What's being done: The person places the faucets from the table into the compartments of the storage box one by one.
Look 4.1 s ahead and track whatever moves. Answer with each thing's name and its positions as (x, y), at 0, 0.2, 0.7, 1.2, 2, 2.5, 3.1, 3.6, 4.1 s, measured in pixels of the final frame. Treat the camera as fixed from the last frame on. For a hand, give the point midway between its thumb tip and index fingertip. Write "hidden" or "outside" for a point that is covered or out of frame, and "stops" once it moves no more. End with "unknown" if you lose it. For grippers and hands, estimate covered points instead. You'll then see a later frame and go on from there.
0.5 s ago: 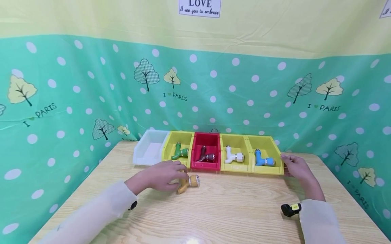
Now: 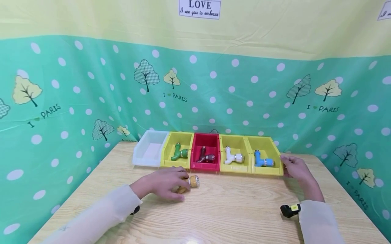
orange faucet: (188, 183) (189, 182) (189, 182) (187, 184) (183, 171) (169, 155) (155, 145) stops
left hand: (184, 196) (185, 196) (187, 194) (183, 196) (176, 183) (163, 167) (150, 155) (147, 154) (150, 155)

